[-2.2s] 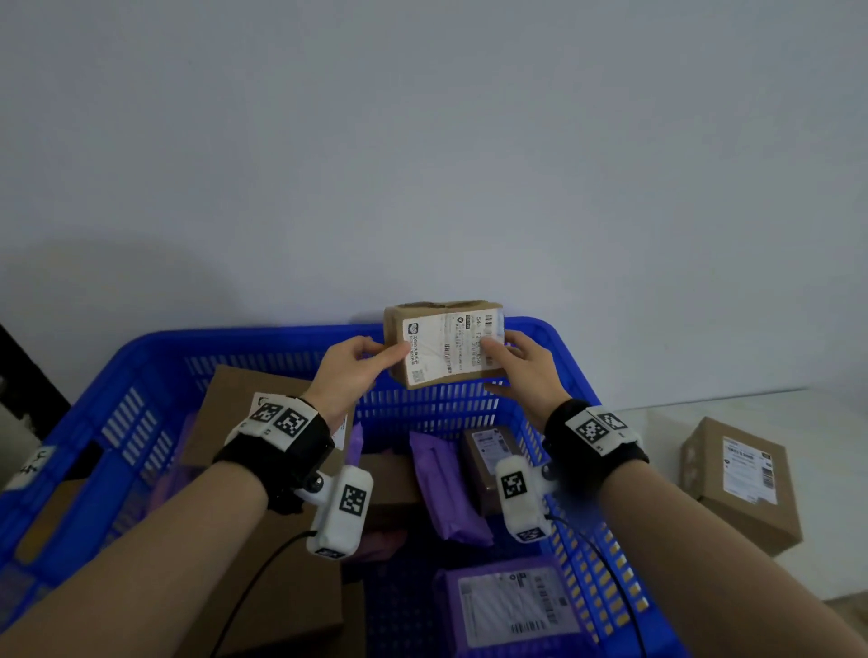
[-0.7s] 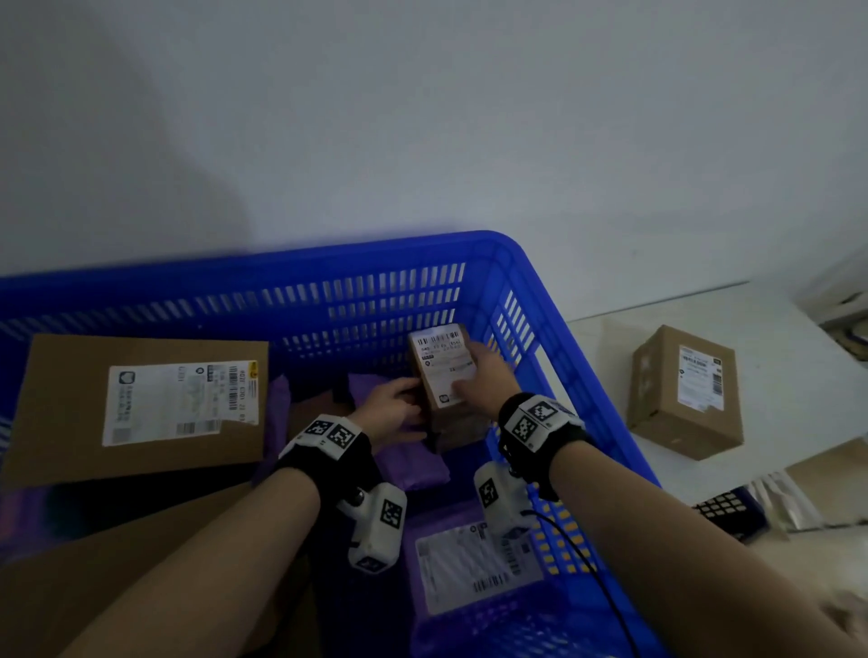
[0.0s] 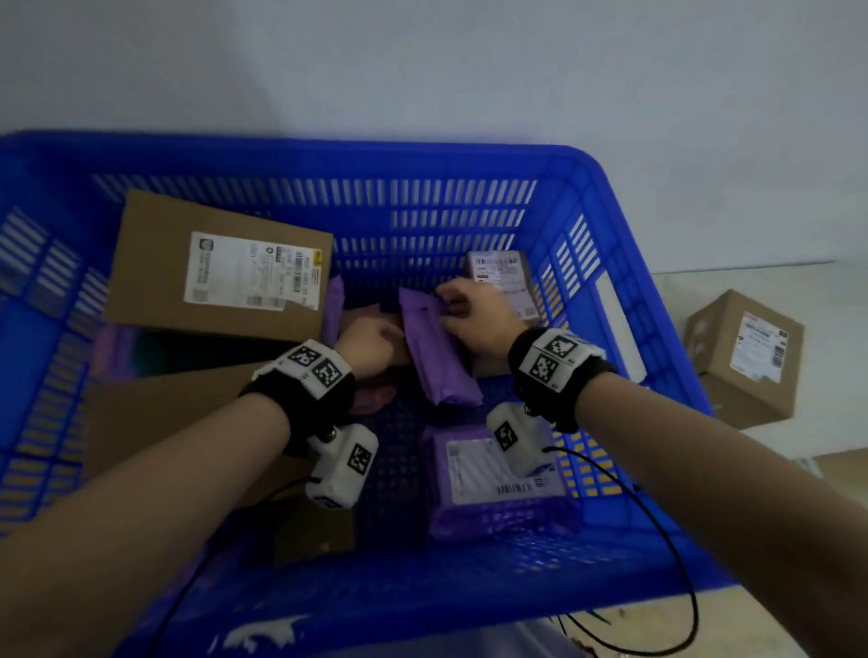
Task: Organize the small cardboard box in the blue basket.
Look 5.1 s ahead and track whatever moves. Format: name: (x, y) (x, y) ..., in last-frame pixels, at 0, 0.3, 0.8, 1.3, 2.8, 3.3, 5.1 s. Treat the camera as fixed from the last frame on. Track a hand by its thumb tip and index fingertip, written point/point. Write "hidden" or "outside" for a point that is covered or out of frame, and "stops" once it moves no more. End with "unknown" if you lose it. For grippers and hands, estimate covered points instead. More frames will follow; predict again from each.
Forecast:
purple package with white label: (437, 347) (423, 326) (425, 318) (453, 317) (416, 301) (465, 338) (459, 400)
small taped cardboard box: (369, 326) (369, 326) (369, 326) (369, 326) (369, 326) (369, 326) (383, 339)
left hand: (389, 348)/(406, 343) (398, 383)/(403, 377) (393, 378)/(398, 376) (381, 330)/(382, 319) (378, 286)/(374, 239) (384, 312)/(382, 273) (380, 375)/(384, 372)
right hand: (437, 324)/(437, 298) (403, 378)/(427, 339) (437, 358)/(441, 348) (483, 326)/(482, 321) (484, 268)/(479, 208) (541, 322)/(542, 266) (413, 346)/(424, 348)

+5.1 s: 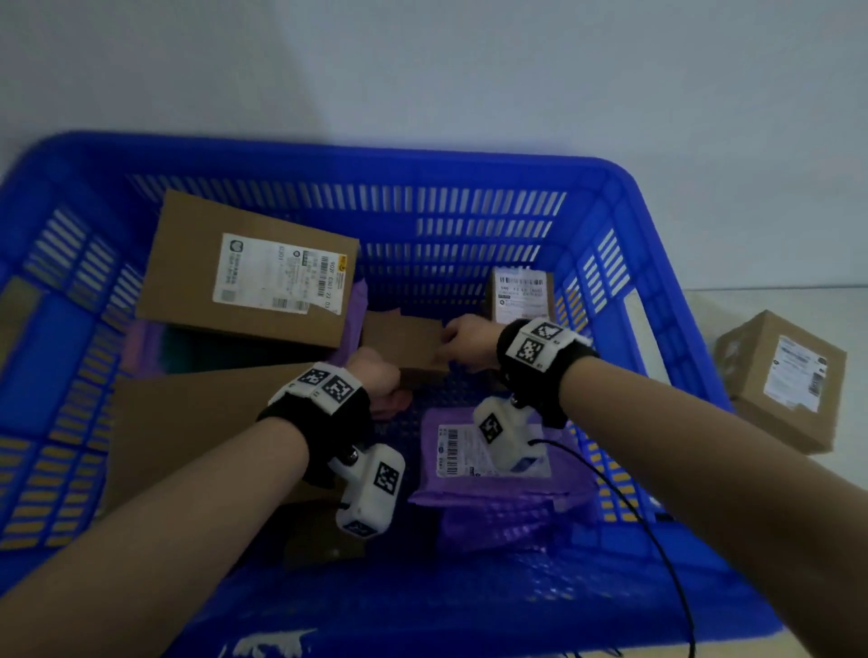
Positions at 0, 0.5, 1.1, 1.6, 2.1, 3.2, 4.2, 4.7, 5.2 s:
small taped cardboard box: (404, 347) (409, 333) (429, 319) (477, 225) (498, 196) (457, 248) (445, 310) (459, 323) (460, 319)
right hand: (434, 356)/(444, 358) (432, 364)/(441, 359) (473, 330)/(469, 321) (501, 284)/(522, 187) (488, 262)/(535, 165) (495, 255)/(496, 171) (485, 321)/(508, 283) (491, 341)/(527, 302) (499, 341)/(533, 295)

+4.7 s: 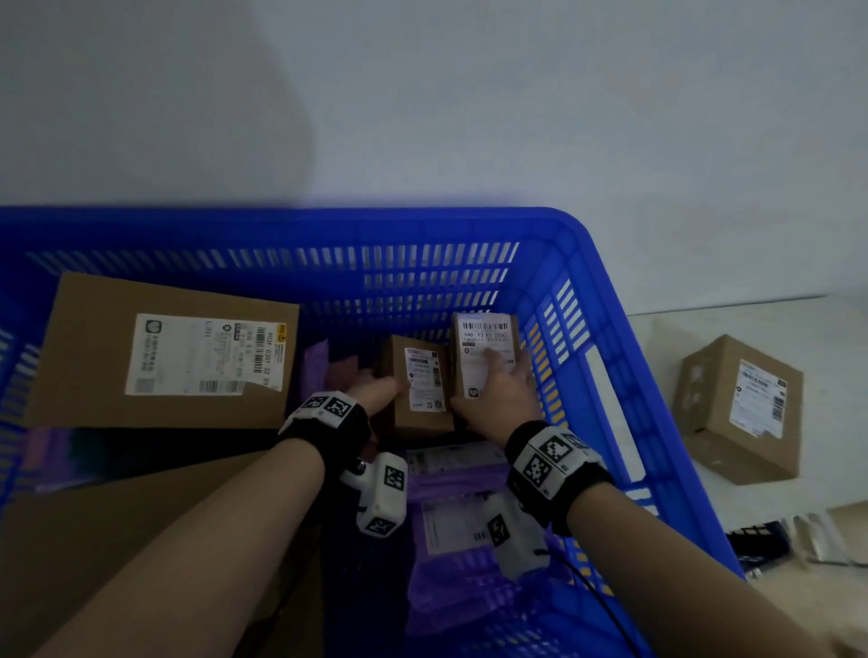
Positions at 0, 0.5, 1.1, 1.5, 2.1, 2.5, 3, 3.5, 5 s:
small cardboard box with large label: (486, 353) (481, 350) (418, 356) (435, 348) (482, 357) stops
purple package with white label: (456, 465) (456, 465) (456, 465) (456, 465) (456, 465) (459, 469) (455, 472) (423, 468) (387, 373)
small taped cardboard box: (415, 385) (418, 377) (381, 392) (394, 376) (410, 393) (410, 393) (410, 393) (410, 393) hidden
left hand: (414, 381)/(393, 380) (405, 383)/(386, 373) (391, 359)/(398, 355) (406, 368)/(413, 350) (409, 449)/(403, 441) (417, 486)/(408, 488) (403, 499)/(406, 488) (353, 475)/(383, 428) (350, 409)/(337, 368)
right hand: (452, 397)/(488, 350) (460, 397)/(493, 343) (392, 397)/(428, 353) (410, 389)/(444, 340) (462, 387)/(497, 351) (489, 444)/(492, 443) (503, 466)/(506, 464) (486, 471)/(488, 454) (444, 391)/(436, 357)

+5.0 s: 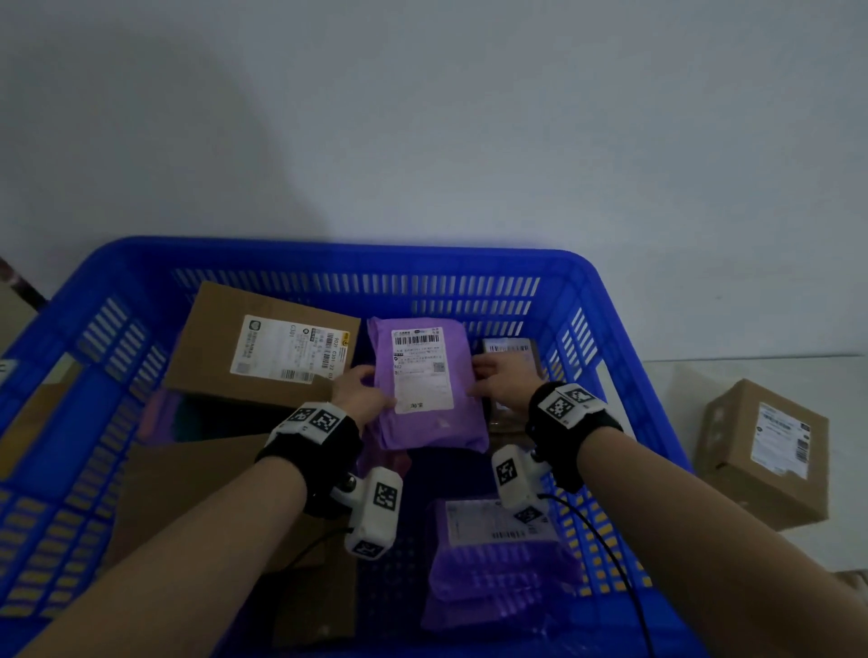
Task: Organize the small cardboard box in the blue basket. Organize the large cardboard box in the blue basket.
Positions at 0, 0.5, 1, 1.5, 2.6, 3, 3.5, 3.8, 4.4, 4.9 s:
purple package with white label: (425, 383) (435, 393) (440, 403) (433, 399) stops
purple package with white label: (498, 540) (498, 540) (498, 540) (498, 540) (485, 483) (485, 479) (465, 501) stops
large cardboard box with yellow-marked label: (264, 347) (264, 347) (264, 347) (264, 347) (264, 347) (264, 347) (264, 347) (273, 351) (276, 348) (294, 290)
left hand: (393, 406)/(384, 375) (412, 414)/(403, 391) (424, 426)/(408, 409) (420, 492)/(401, 501) (442, 503)/(433, 481) (446, 513)/(438, 517) (388, 409)/(394, 413) (221, 307)/(226, 293) (212, 342)/(207, 338) (207, 279)/(203, 275)
right hand: (473, 396)/(467, 371) (466, 416)/(454, 381) (474, 406)/(468, 388) (514, 490)/(529, 484) (508, 492)/(523, 482) (518, 503)/(523, 493) (427, 399)/(430, 400) (338, 375)/(369, 355) (322, 384)/(340, 364) (369, 335)/(384, 296)

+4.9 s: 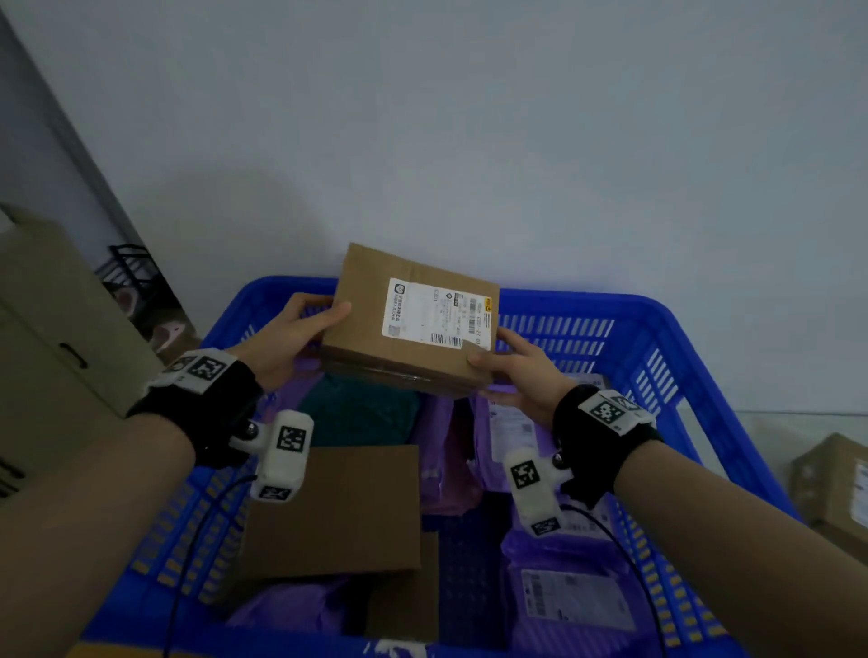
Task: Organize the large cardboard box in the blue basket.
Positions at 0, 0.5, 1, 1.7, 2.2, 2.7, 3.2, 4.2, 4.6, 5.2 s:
large cardboard box with yellow-marked label: (411, 319) (487, 272) (566, 401) (610, 539) (611, 547) (621, 563) stops
large cardboard box with white label: (335, 510) (335, 510) (335, 510) (335, 510) (335, 510) (335, 510) (334, 509) (401, 396) (445, 358) (459, 356)
left hand: (349, 308)/(340, 305) (448, 327)/(406, 279) (509, 364)/(509, 369) (544, 506)/(560, 479) (563, 530)/(574, 508) (465, 412)/(470, 396) (279, 450)/(258, 455) (327, 336)/(324, 357) (380, 326)/(385, 342) (392, 347)/(382, 342)
right hand: (468, 360)/(478, 328) (537, 298)/(527, 305) (616, 387)/(606, 386) (633, 501)/(629, 504) (623, 511)/(631, 506) (507, 408)/(520, 400) (377, 474)/(399, 468) (458, 332)/(463, 350) (515, 374)/(504, 326) (522, 372)/(533, 333)

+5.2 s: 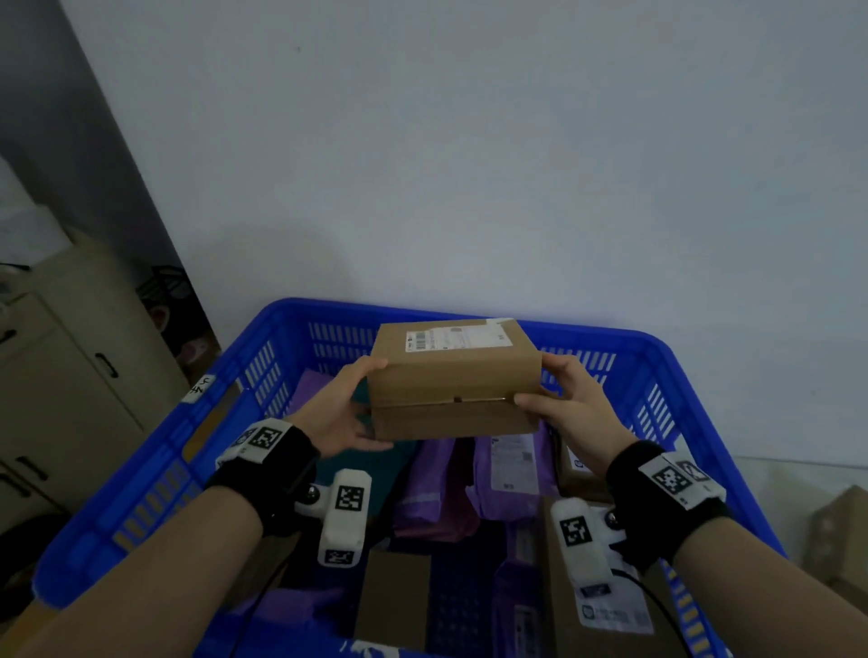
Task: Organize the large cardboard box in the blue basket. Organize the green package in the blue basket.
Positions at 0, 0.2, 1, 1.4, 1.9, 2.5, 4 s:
large cardboard box with white label: (454, 377) (439, 381) (498, 394) (576, 398) (593, 421) (597, 429) (598, 428)
left hand: (391, 365)/(385, 362) (377, 370)/(375, 366) (438, 338)/(419, 331) (534, 434)/(532, 391) (565, 440)/(557, 417) (575, 453)/(560, 419) (387, 539)/(380, 542)
right hand: (515, 396)/(527, 359) (525, 368)/(518, 370) (545, 418)/(530, 407) (604, 443)/(602, 421) (625, 442)/(647, 420) (601, 436)/(625, 402) (410, 553)/(428, 559)

